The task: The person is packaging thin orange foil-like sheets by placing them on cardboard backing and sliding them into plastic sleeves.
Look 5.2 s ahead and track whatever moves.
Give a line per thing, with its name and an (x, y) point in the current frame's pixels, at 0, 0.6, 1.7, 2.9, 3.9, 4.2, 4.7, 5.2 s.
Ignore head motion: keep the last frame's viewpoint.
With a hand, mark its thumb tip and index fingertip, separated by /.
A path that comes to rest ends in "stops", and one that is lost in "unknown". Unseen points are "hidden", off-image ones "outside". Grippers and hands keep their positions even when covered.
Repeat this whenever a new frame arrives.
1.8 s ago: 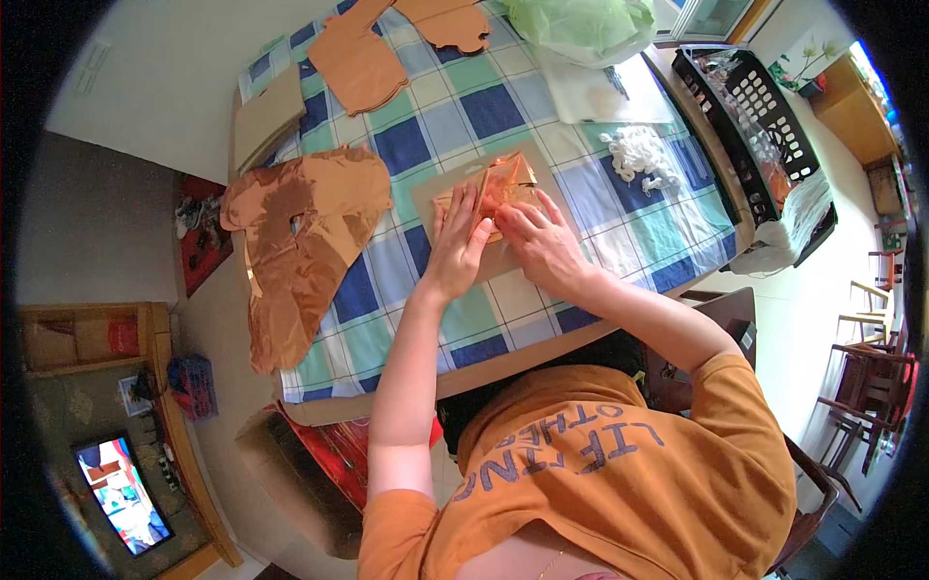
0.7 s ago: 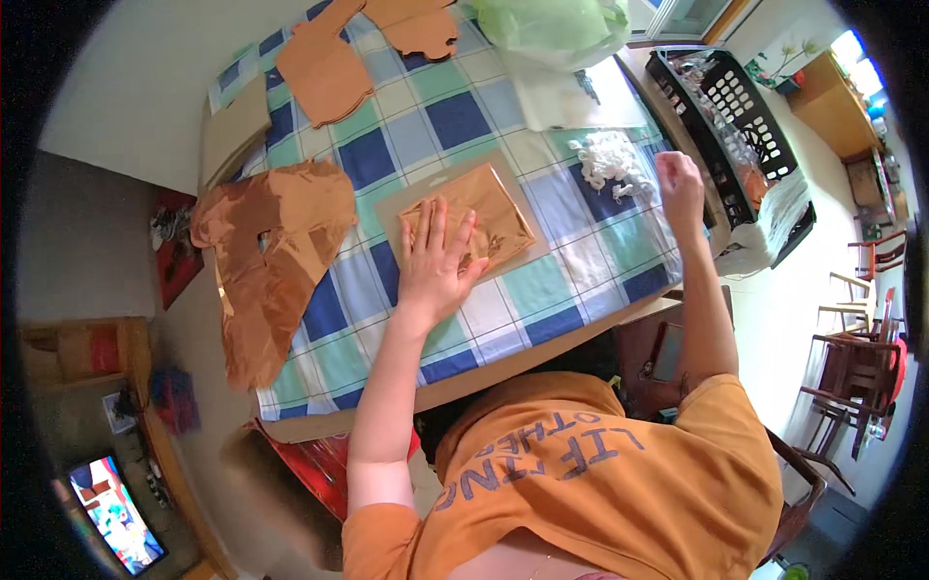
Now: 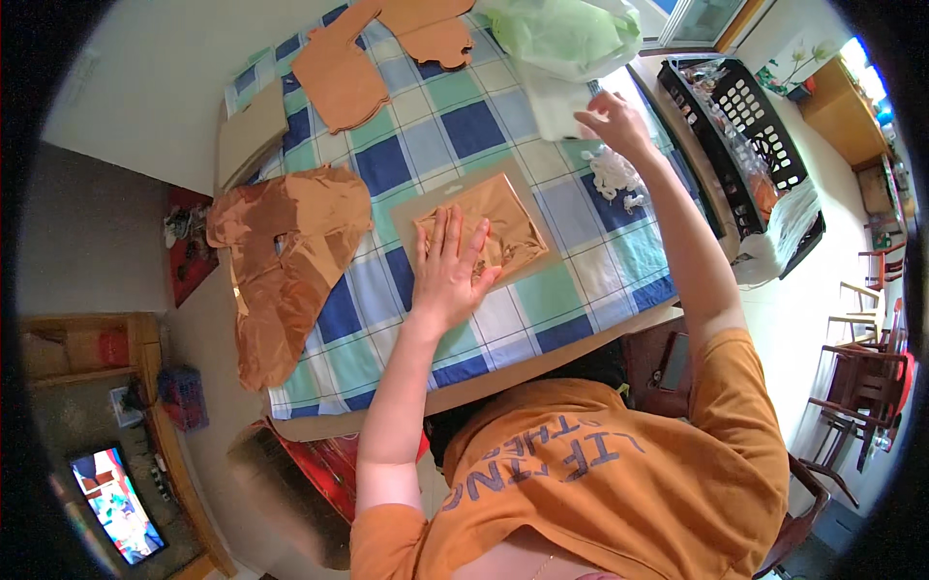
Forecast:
folded copper foil balloon: (480, 233) (485, 235) (487, 230) (533, 269) (513, 274) (501, 264) (489, 268) (493, 266)
cardboard backing card: (475, 232) (475, 232) (477, 228) (525, 268) (510, 275) (497, 267) (486, 269) (488, 265)
clear plastic sleeve with printed warning: (570, 106) (483, 154) (453, 158) (482, 187) (480, 191) (474, 188) (457, 183) (457, 183)
left hand: (495, 271)/(484, 221) (500, 270)/(483, 220) (504, 262)/(475, 211) (468, 217)/(465, 215) (473, 230)/(472, 227) (460, 235)/(458, 231) (444, 292)/(441, 275) (464, 312)/(456, 286)
right hand: (586, 116)/(599, 112) (521, 98)/(511, 96) (526, 182)/(537, 182) (562, 239)/(567, 208) (536, 243)/(548, 194) (535, 235)/(541, 182) (491, 276)/(461, 257) (488, 278)/(455, 262)

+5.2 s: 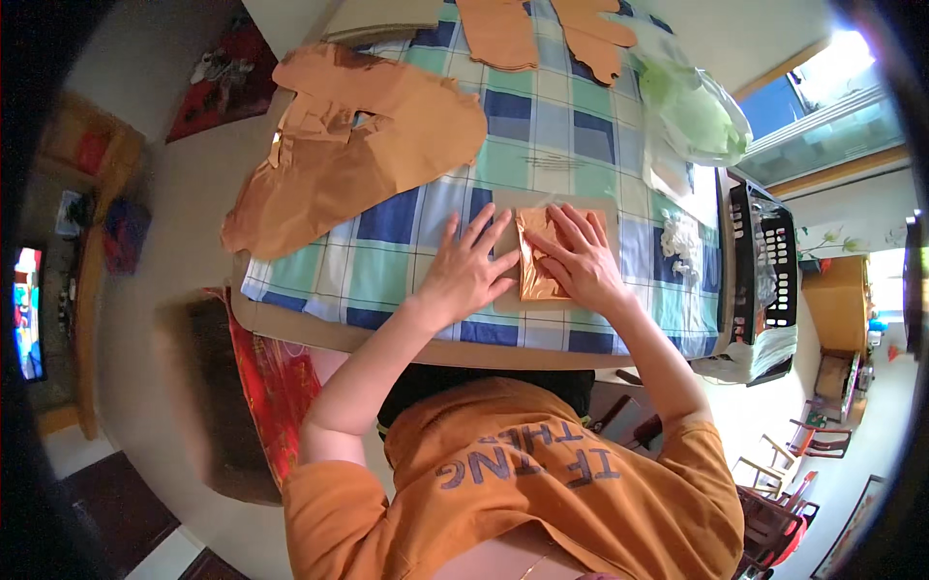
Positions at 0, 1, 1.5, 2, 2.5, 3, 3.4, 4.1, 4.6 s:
folded copper foil balloon: (559, 255) (561, 256) (562, 256) (562, 253) (557, 255) (556, 252) (560, 249) (573, 206) (583, 195)
cardboard backing card: (553, 252) (553, 252) (553, 252) (553, 252) (547, 252) (548, 249) (552, 245) (562, 203) (573, 191)
clear plastic sleeve with printed warning: (553, 170) (553, 170) (553, 170) (553, 170) (553, 170) (553, 170) (553, 170) (564, 199) (579, 189)
left hand: (509, 282)/(514, 255) (519, 300)/(522, 272) (519, 299)/(522, 273) (522, 297)/(522, 271) (514, 303)/(516, 274) (516, 306)/(518, 269) (513, 305)/(519, 266) (541, 204)/(539, 188) (577, 206)/(577, 196)
right hand: (546, 264)/(530, 234) (542, 272)/(526, 241) (527, 236)/(519, 210) (551, 328)/(537, 297) (619, 331)/(602, 299) (592, 315)/(580, 294) (585, 319)/(569, 293) (599, 250)/(587, 229) (605, 240)/(592, 217)

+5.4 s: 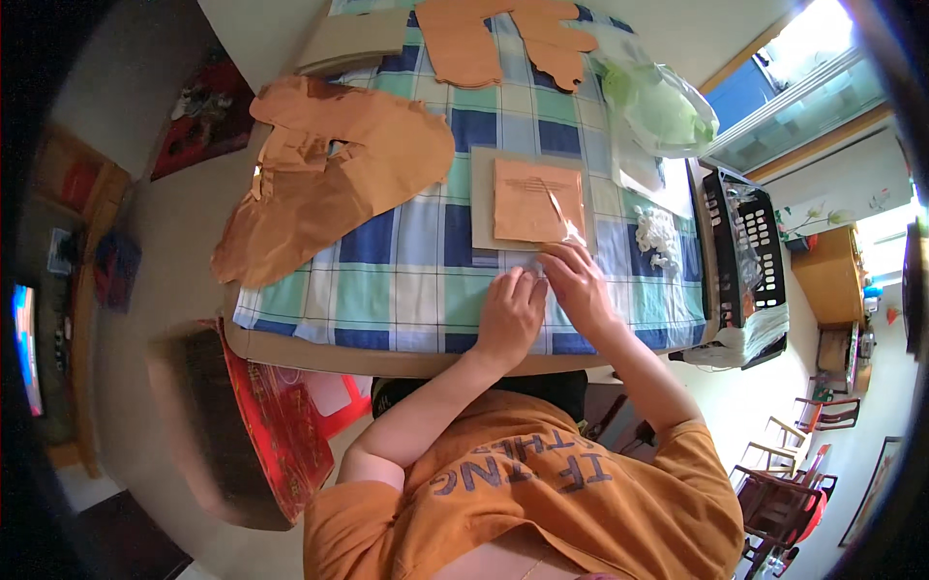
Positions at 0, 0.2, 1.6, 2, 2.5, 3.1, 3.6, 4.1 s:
folded copper foil balloon: (537, 203) (537, 202) (531, 235) (533, 235) (530, 238) (531, 237) (530, 230) (529, 223)
cardboard backing card: (527, 200) (526, 200) (521, 231) (523, 232) (520, 236) (520, 233) (518, 228) (518, 223)
clear plastic sleeve with printed warning: (531, 207) (529, 208) (526, 234) (528, 234) (525, 238) (525, 235) (524, 228) (523, 224)
thin translucent straw: hidden hidden hidden (658, 270) (560, 296) (572, 286) hidden hidden
left hand: (542, 303)/(543, 279) (558, 307)/(559, 279) (537, 286)/(550, 262) (543, 287)/(557, 256) (540, 280)/(552, 256) (538, 274)/(547, 255) stops
right hand: (550, 271)/(544, 255) (563, 266)/(564, 254) (688, 269)/(690, 276) (649, 273)/(651, 272) (582, 321)/(571, 315) (592, 305)/(590, 293) (542, 311)/(541, 281) (538, 306)/(543, 266)

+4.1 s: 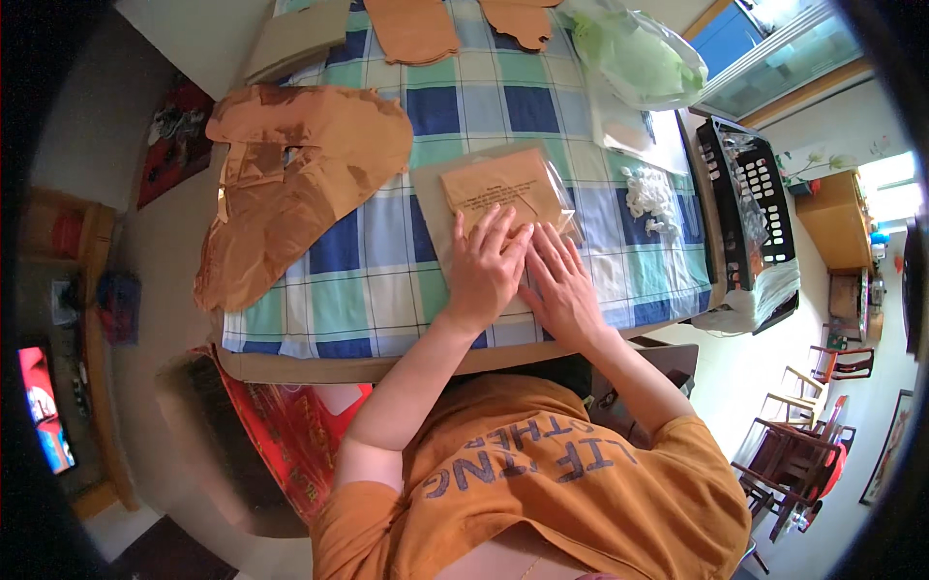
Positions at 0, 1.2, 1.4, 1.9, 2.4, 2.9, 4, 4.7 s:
folded copper foil balloon: (505, 200) (498, 214) (495, 212) (495, 208) (497, 212) (487, 209) (505, 206) (505, 207)
left hand: (522, 254)/(527, 229) (521, 261)/(526, 222) (499, 261)/(499, 215) (495, 260)/(500, 219) (468, 258)/(472, 231) (566, 267)/(568, 260) (233, 197)/(240, 197) (198, 198)/(197, 195)
right hand: (525, 289)/(526, 245) (592, 251)/(580, 228) (587, 249)/(576, 229) (582, 253)/(574, 233) (583, 233)/(588, 233) (574, 233)/(574, 238) (587, 233)/(587, 238) (590, 251)/(592, 229)

